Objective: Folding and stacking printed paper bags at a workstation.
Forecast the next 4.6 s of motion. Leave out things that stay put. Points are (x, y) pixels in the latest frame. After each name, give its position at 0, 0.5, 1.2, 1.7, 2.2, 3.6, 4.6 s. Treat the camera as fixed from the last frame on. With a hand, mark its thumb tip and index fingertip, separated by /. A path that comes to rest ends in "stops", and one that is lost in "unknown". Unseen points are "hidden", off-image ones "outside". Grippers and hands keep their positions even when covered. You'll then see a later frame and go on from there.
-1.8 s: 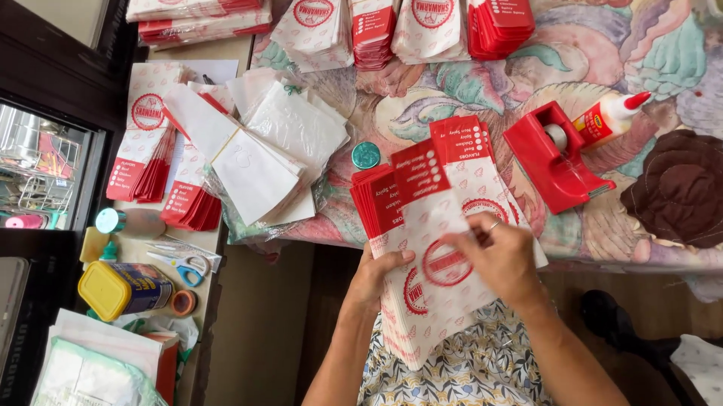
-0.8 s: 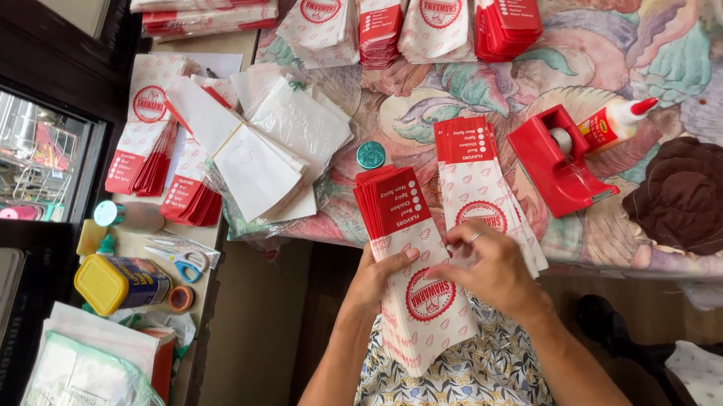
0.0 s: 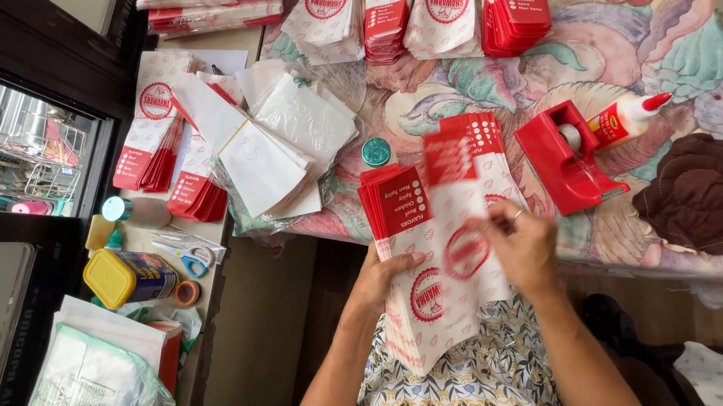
left hand: (435, 248)/(409, 232) (441, 248)/(412, 228) (436, 244)/(409, 226) (438, 245)/(409, 225) (438, 239)/(411, 224) (413, 255)/(398, 235) (427, 241)/(407, 229)
right hand: (465, 221)/(485, 222) (442, 248)/(463, 241) (465, 223)/(487, 220) (444, 249)/(468, 244) (438, 256)/(463, 247) (476, 205)/(501, 203) (438, 256)/(462, 244)

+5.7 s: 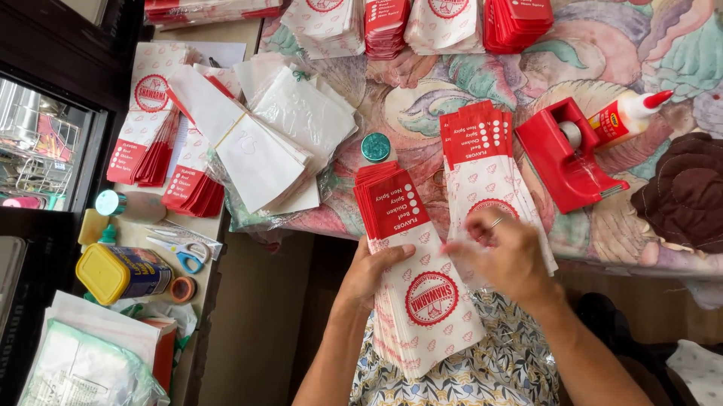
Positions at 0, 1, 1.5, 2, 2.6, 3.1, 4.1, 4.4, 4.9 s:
right hand: (443, 246)/(471, 229) (492, 190)/(523, 177) (484, 190)/(507, 186) (463, 219)/(482, 216) (451, 227)/(473, 221) (431, 254)/(452, 246) (472, 213)/(481, 212) (473, 208)/(480, 208) (492, 191)/(513, 182)

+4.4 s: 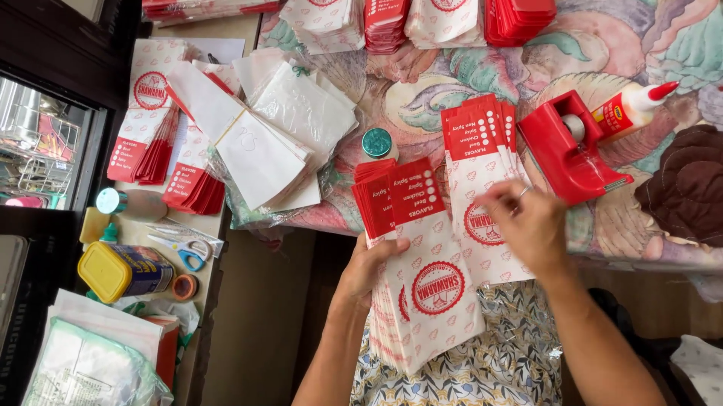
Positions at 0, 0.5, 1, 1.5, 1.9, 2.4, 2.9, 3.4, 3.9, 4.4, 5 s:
left hand: (418, 235)/(398, 223) (418, 239)/(402, 225) (422, 234)/(406, 219) (400, 248)/(388, 227) (410, 247)/(397, 224) (418, 238)/(401, 222) (413, 244)/(394, 225) (405, 249)/(406, 231) (425, 240)/(410, 221) (419, 254)/(407, 227) (426, 240)/(408, 222)
right hand: (477, 205)/(484, 205) (495, 189)/(516, 179) (437, 249)/(458, 244) (487, 189)/(507, 186) (462, 216)/(485, 218) (427, 255)/(450, 250) (467, 204)/(487, 203) (491, 178)/(521, 170) (483, 180)/(503, 178) (448, 228)/(468, 218) (441, 251)/(461, 239)

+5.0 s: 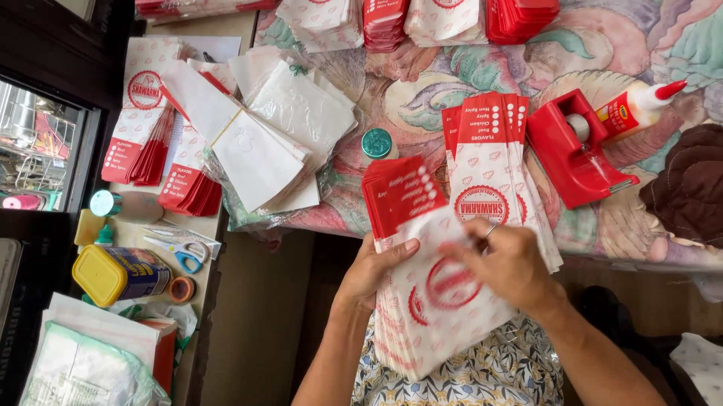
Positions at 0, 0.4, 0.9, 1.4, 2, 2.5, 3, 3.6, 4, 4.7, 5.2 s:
red and white shawarma paper bag: (441, 257) (423, 271) hidden hidden hidden hidden hidden hidden hidden hidden hidden
red and white shawarma paper bag: hidden (494, 184) (425, 262) hidden hidden hidden hidden hidden hidden hidden hidden
left hand: (430, 238)/(411, 219) (422, 245)/(402, 222) (416, 249)/(398, 226) (411, 249)/(410, 230) (428, 239)/(412, 222) (409, 245)/(406, 231) (415, 252)/(401, 230) (418, 255)/(401, 229) (429, 248)/(409, 224) (416, 261)/(422, 232) (426, 246)/(411, 226)
right hand: (445, 248)/(466, 236) (490, 189)/(514, 177) (492, 174)/(510, 173) (462, 245)/(476, 228) (452, 250)/(458, 246) (487, 219)/(494, 210) (453, 242)/(467, 231) (502, 173)/(527, 166) (445, 248)/(464, 239) (481, 214)/(498, 209) (449, 259)/(462, 247)

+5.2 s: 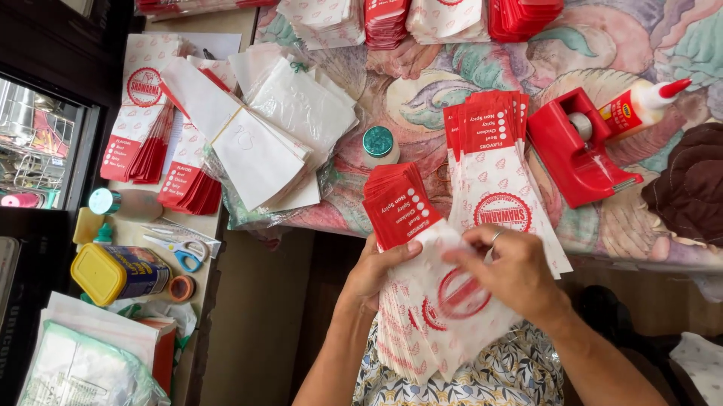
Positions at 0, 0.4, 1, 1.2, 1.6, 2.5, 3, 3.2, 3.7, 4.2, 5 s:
red and white shawarma paper bag: hidden (497, 188) (439, 277) hidden hidden hidden hidden hidden hidden hidden hidden
red and white shawarma paper bag: hidden hidden (504, 194) (445, 277) hidden hidden hidden hidden hidden hidden hidden
red and white shawarma paper bag: hidden hidden hidden hidden hidden hidden (507, 200) (432, 284) hidden hidden hidden
red and white shawarma paper bag: hidden hidden hidden hidden hidden hidden hidden (498, 191) (430, 289) hidden hidden
left hand: (428, 244)/(413, 224) (419, 253)/(415, 227) (418, 254)/(413, 229) (429, 251)/(415, 227) (419, 257)/(417, 232) (424, 245)/(422, 230) (409, 264)/(408, 240) (405, 259)/(401, 238) (420, 246)/(418, 232) (415, 266)/(408, 240) (426, 259)/(418, 237)
right hand: (450, 258)/(463, 245) (495, 185)/(523, 175) (498, 188)/(530, 174) (455, 252)/(466, 246) (508, 182)/(538, 169) (444, 262)/(465, 252) (516, 169)/(530, 165) (508, 172)/(542, 166) (438, 283)/(460, 253) (510, 175)/(540, 167) (470, 237)/(493, 223)

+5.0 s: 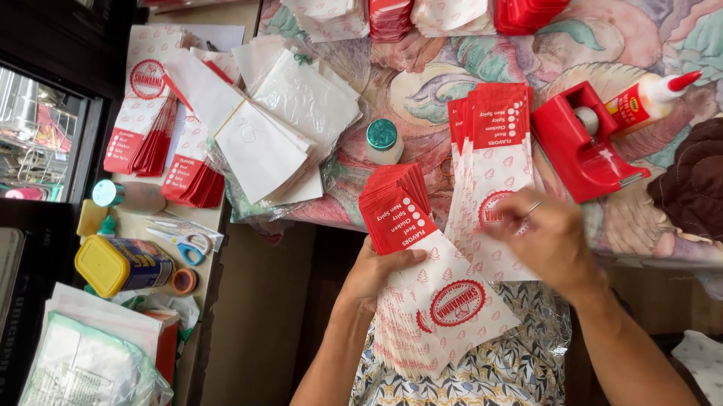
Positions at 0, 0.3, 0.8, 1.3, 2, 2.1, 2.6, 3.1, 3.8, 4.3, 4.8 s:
red and white shawarma paper bag: (500, 186) (500, 207) hidden hidden hidden hidden hidden hidden hidden hidden hidden
red and white shawarma paper bag: hidden hidden hidden hidden hidden hidden hidden hidden (447, 278) (426, 272) hidden
left hand: (427, 253)/(419, 231) (415, 258)/(418, 235) (420, 253)/(419, 228) (428, 248)/(411, 225) (409, 262)/(405, 238) (410, 256)/(406, 236) (406, 250)/(404, 232) (409, 258)/(409, 233) (409, 288)/(410, 247) (409, 261)/(403, 238) (411, 260)/(405, 238)
right hand: (472, 232)/(495, 218) (504, 196)/(521, 189) (461, 261)/(473, 242) (460, 253)/(478, 243) (524, 170)/(545, 166) (500, 201)/(515, 198) (516, 182)/(547, 161) (510, 188)/(526, 179) (456, 280)/(476, 261) (492, 202)/(515, 191) (507, 181)/(536, 171)

